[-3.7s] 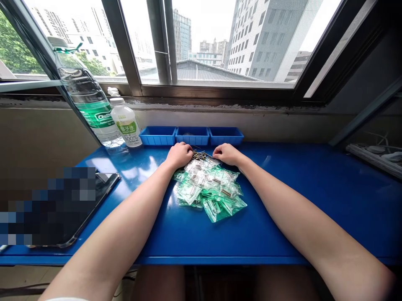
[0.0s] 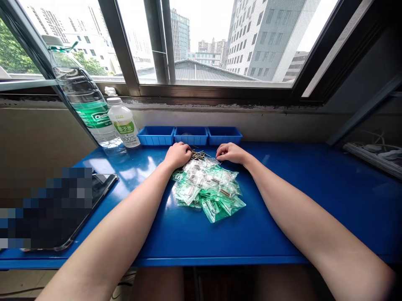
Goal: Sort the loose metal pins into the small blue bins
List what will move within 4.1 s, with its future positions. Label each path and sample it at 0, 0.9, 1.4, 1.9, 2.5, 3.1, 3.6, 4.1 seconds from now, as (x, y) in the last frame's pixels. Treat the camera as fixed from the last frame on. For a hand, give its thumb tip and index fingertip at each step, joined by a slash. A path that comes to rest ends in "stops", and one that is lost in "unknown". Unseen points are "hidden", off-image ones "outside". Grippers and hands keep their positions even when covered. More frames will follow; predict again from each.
thin metal pin: (216, 158) (225, 154) (229, 150) (227, 147) (227, 141) (224, 135) (227, 137) hidden
right hand: (218, 159)/(217, 159) (220, 145)/(224, 149) (222, 140)/(230, 145) (222, 142)/(226, 142) (223, 144)/(227, 139) (225, 132)/(228, 143) (228, 134)/(230, 139) (221, 140)/(223, 141)

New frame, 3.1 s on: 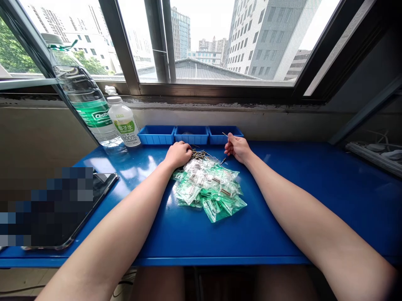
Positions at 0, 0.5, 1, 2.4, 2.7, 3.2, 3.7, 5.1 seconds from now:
thin metal pin: hidden hidden hidden hidden (206, 153) (213, 146) (218, 144) (233, 130)
right hand: (226, 131)/(229, 142) (229, 133)/(231, 139) (222, 139)/(224, 141) (210, 153)/(204, 148) (209, 155)/(206, 154) (212, 147)/(211, 149) (213, 147)/(215, 144) (232, 129)/(235, 137)

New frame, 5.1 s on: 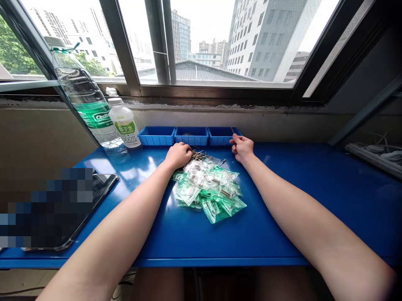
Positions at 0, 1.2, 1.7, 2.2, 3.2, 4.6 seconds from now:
thin metal pin: hidden hidden hidden (208, 155) (224, 148) (221, 147)
right hand: (232, 130)/(234, 138) (215, 147)/(214, 146) (203, 161)/(204, 155) (208, 157)/(208, 158) (223, 144)/(228, 146) (223, 149)/(221, 144)

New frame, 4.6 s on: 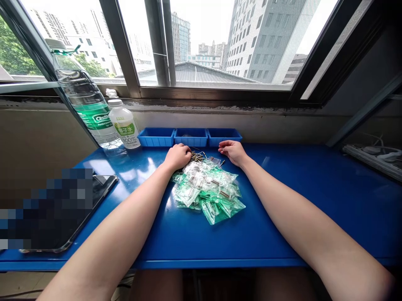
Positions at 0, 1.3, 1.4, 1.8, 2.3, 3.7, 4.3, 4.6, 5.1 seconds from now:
thin metal pin: (220, 148) (221, 149) (221, 149) (220, 144) (222, 138) hidden hidden hidden hidden
right hand: (222, 150)/(220, 145) (216, 140)/(221, 144) (215, 142)/(221, 145) (218, 144)/(218, 143) (224, 134)/(226, 143) unknown

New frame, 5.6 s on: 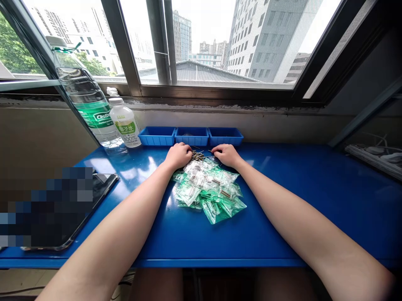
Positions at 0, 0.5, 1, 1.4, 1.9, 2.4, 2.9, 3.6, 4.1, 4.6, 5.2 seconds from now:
thin metal pin: (207, 151) (212, 151) (212, 151) (216, 140) (226, 136) (227, 136) hidden hidden hidden hidden hidden
right hand: (216, 153)/(210, 154) (217, 153)/(214, 154) (217, 151)/(216, 154) (220, 142)/(221, 148) (229, 137)/(228, 142) (230, 136)/(231, 140) (231, 135)/(230, 140) (215, 154)/(212, 152) (210, 158)/(207, 156) (210, 157)/(209, 158) (213, 152)/(213, 156)

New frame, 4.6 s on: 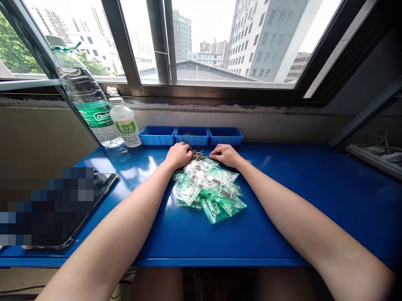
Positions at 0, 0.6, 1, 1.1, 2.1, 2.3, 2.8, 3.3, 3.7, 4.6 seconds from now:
thin metal pin: (207, 156) (208, 152) (218, 140) (225, 135) (229, 135) (229, 135) hidden hidden hidden hidden
small clear plastic bag: (220, 159) (220, 159) (220, 159) (220, 159) (220, 159) (220, 159) (220, 159) (220, 159) (219, 159) (211, 156)
right hand: (210, 157)/(209, 158) (213, 152)/(213, 156) (220, 141)/(222, 147) (225, 138)/(227, 143) (232, 138)/(234, 140) (232, 138)/(233, 140) (233, 135)/(231, 139) (221, 142)/(224, 143) (220, 159)/(217, 157) (215, 154)/(214, 155)

